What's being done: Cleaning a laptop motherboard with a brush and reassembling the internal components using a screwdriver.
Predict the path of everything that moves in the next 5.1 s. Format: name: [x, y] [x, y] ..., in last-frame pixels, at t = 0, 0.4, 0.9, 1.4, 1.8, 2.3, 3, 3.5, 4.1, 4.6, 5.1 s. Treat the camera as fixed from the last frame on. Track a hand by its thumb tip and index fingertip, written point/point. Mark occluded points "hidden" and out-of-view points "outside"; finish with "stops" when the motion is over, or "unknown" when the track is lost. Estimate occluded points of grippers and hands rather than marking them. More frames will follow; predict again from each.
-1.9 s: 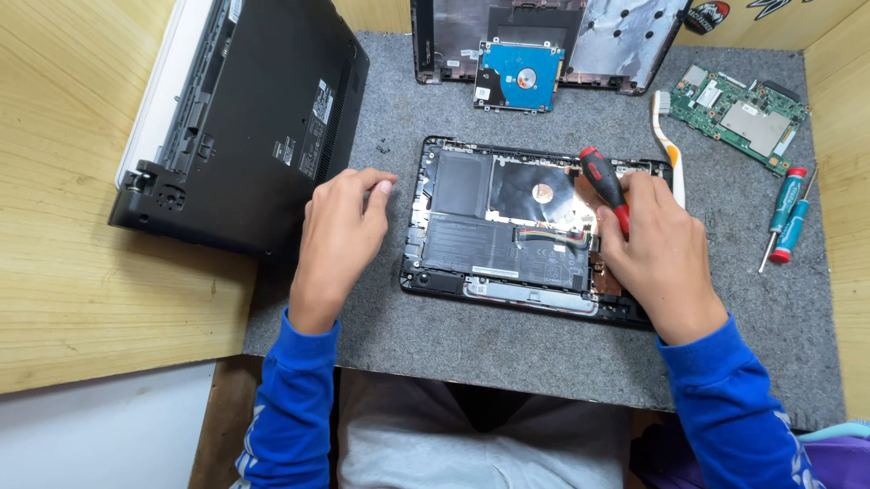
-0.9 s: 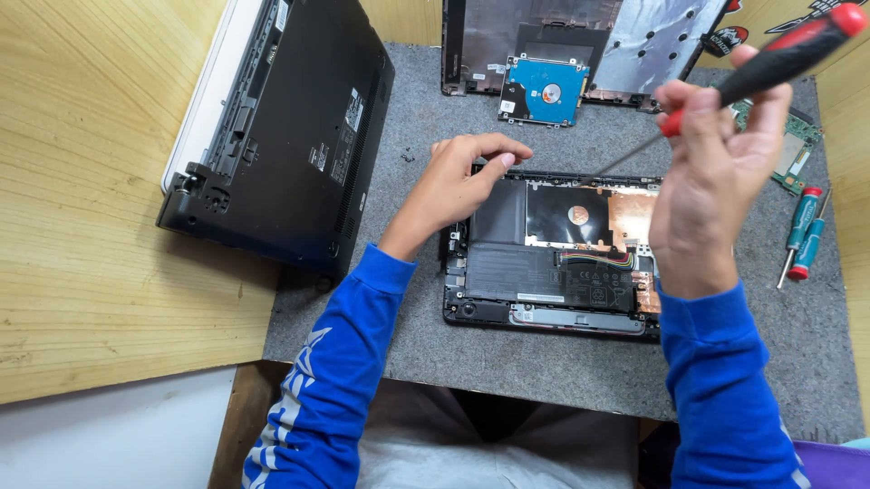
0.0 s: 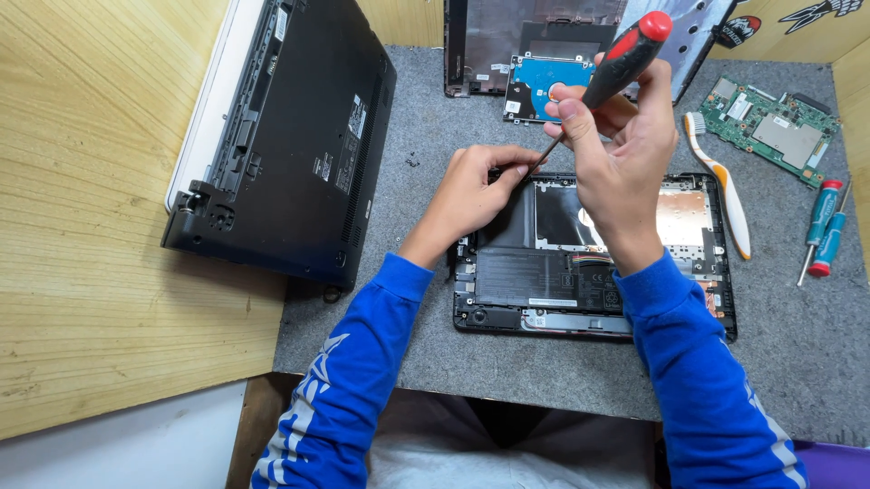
red and black screwdriver: [602, 86] [596, 87] [578, 81] [601, 102] [591, 100] [601, 97] [686, 94] [684, 94] [516, 149] [533, 144] [556, 137]
open laptop chassis with battery: [591, 254] [591, 254] [591, 254] [591, 254] [591, 254] [591, 254] [591, 254] [591, 254] [587, 241] [590, 227] [590, 227]
left hand: [524, 167]/[545, 162] [532, 170]/[546, 163] [554, 160]/[547, 158] [560, 163]/[535, 169] [566, 161]/[556, 156] [565, 167]/[560, 145] [520, 161]/[541, 147] [432, 172]/[442, 174] [406, 178]/[385, 156] [472, 183]/[451, 192] [487, 199]/[504, 205]
right hand: [561, 95]/[598, 74] [554, 101]/[587, 78] [553, 119]/[595, 55] [544, 121]/[547, 80] [536, 130]/[554, 102] [546, 124]/[558, 113] [615, 99]/[630, 90] [629, 100]/[639, 102] [523, 175]/[537, 162] [517, 147]/[530, 116] [516, 156]/[527, 120]

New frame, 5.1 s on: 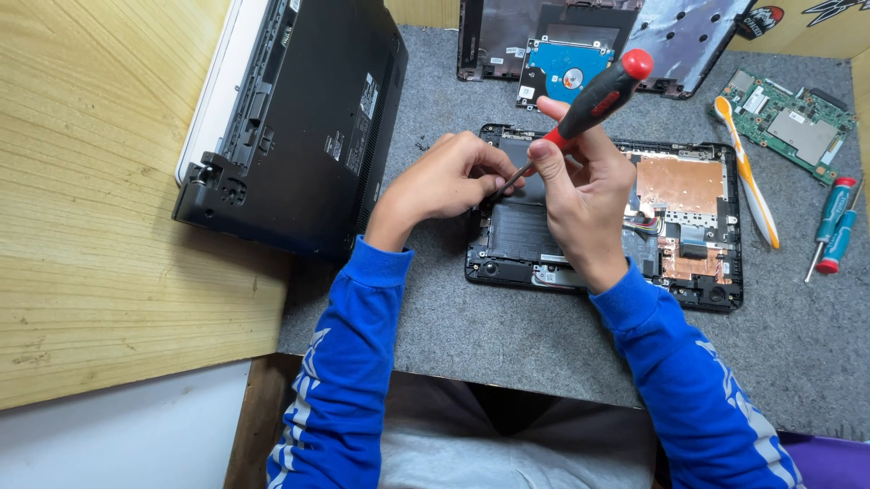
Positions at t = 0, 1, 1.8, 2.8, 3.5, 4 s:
red and black screwdriver: [578, 121] [536, 126] [513, 122] [538, 117] [539, 111] [558, 136]
left hand: [501, 184]/[518, 191] [505, 191]/[526, 186] [515, 200]/[475, 188] [519, 190]/[530, 182] [512, 176]/[515, 169] [517, 187]/[510, 185]
right hand: [536, 139]/[548, 103] [503, 151]/[520, 95] [489, 163]/[537, 129] [508, 140]/[504, 87] [514, 147]/[513, 118] [510, 157]/[525, 114]

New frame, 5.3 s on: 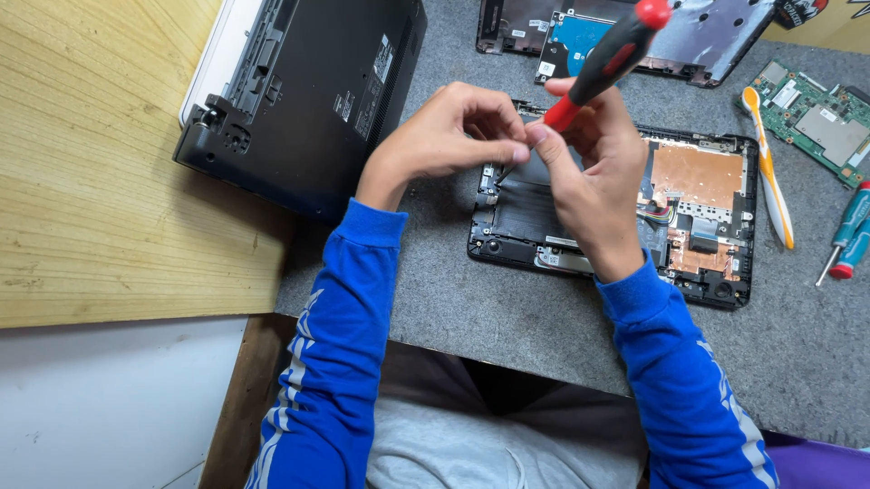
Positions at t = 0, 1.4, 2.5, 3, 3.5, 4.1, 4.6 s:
red and black screwdriver: [583, 90] [653, 81] [699, 98] [647, 162] [637, 169] [629, 167] [637, 185]
left hand: [528, 157]/[523, 147] [395, 178]/[406, 157] [465, 182]/[438, 156] [573, 148]/[579, 152] [583, 175]/[597, 179] [582, 242]/[571, 242] [583, 252]/[562, 244]
right hand: [528, 126]/[550, 91] [590, 101]/[624, 73] [627, 135]/[655, 106] [592, 195]/[617, 162] [589, 200]/[611, 167] [579, 199]/[601, 164] [581, 210]/[596, 182]

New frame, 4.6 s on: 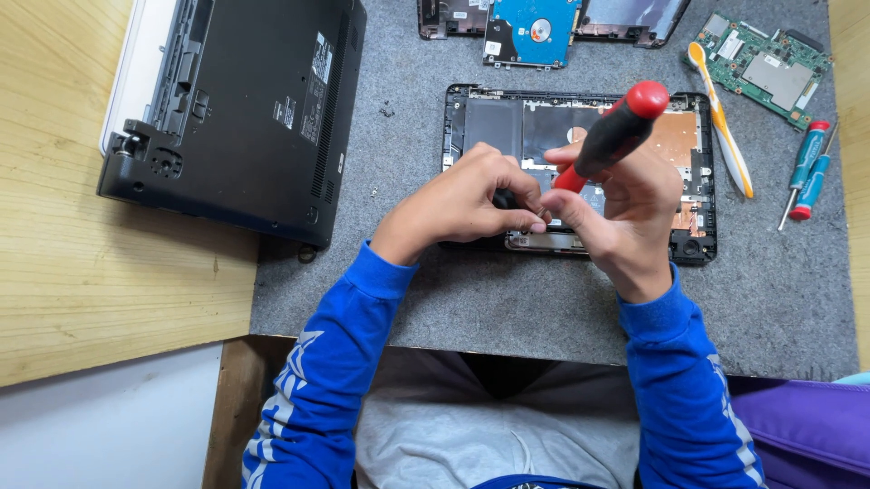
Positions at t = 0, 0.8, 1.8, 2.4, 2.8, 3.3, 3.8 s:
red and black screwdriver: [593, 159] [587, 151] [592, 145] [589, 139] [575, 126] [570, 131] [580, 118]
left hand: [550, 232]/[529, 227] [565, 218]/[550, 215] [584, 124]/[610, 23] [590, 126]/[640, 44] [567, 127]/[599, 85] [589, 151]/[603, 97] [560, 147]/[562, 83]
right hand: [541, 191]/[553, 160] [556, 188]/[559, 146] [569, 181]/[535, 174] [586, 165]/[543, 161] [571, 161]/[555, 145] [524, 201]/[534, 186] [546, 188]/[531, 125]

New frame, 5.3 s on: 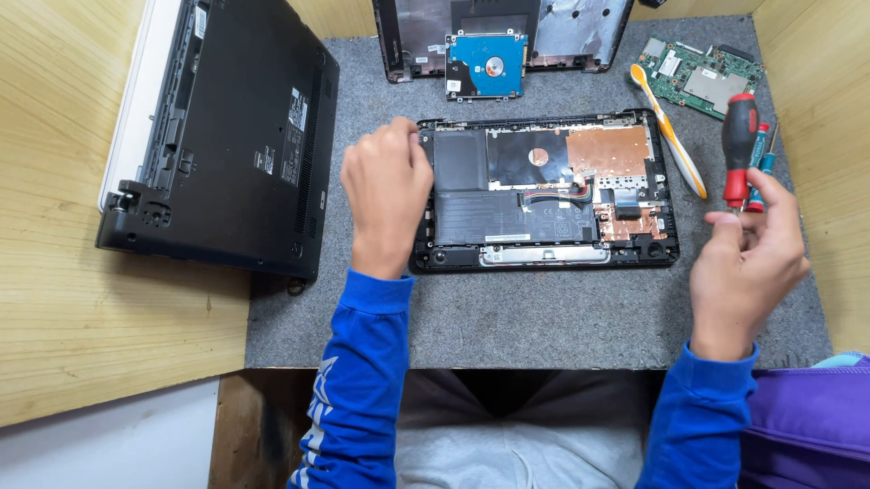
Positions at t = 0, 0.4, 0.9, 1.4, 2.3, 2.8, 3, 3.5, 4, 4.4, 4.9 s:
red and black screwdriver: [737, 163] [740, 183] [728, 184] [728, 184] [728, 184] [732, 174] [786, 159] [727, 190] [727, 186] [714, 189] [683, 197]
left hand: [408, 138]/[411, 138] [362, 156]/[359, 164] [376, 147]/[362, 170] [440, 138]/[435, 131] [455, 169]/[434, 117] [537, 204]/[539, 175] [544, 204]/[542, 185] [542, 204]/[536, 187] [540, 202]/[530, 189] [572, 204]/[585, 185] [613, 237]/[618, 236]
right hand: [737, 232]/[749, 174] [735, 243]/[736, 201] [607, 211]/[616, 198] [580, 187]/[583, 192] [653, 163]/[645, 151] [718, 181]/[749, 175] [770, 159]/[800, 156] [712, 184]/[753, 192] [706, 186]/[757, 187] [689, 188]/[732, 192] [649, 204]/[694, 200]

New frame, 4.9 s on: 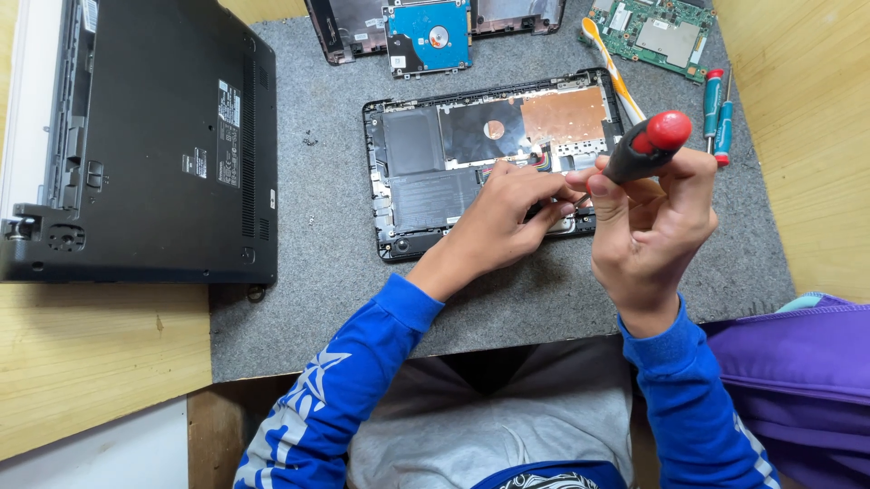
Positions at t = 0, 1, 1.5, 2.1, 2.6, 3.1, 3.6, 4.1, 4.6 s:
red and black screwdriver: [629, 160] [644, 149] [663, 118] [643, 120] [790, 165] [812, 162] [691, 157] [695, 146] [695, 146]
white and orange toothbrush: [618, 84] [618, 84] [618, 84] [618, 84] [618, 84] [618, 84] [618, 84] [634, 76] [621, 79]
left hand: [570, 208]/[575, 206] [588, 212]/[583, 206] [595, 202]/[595, 191] [611, 207]/[589, 206] [583, 184]/[599, 164] [566, 191]/[557, 198] [316, 179]/[313, 197] [351, 125]/[326, 175] [541, 238]/[516, 156]
right hand: [596, 171]/[641, 162] [598, 178]/[608, 154] [601, 166]/[604, 136] [615, 160]/[610, 139] [663, 147]/[677, 119] [730, 131]/[709, 114] [685, 176]/[702, 148] [631, 121]/[663, 110] [625, 114]/[643, 113]

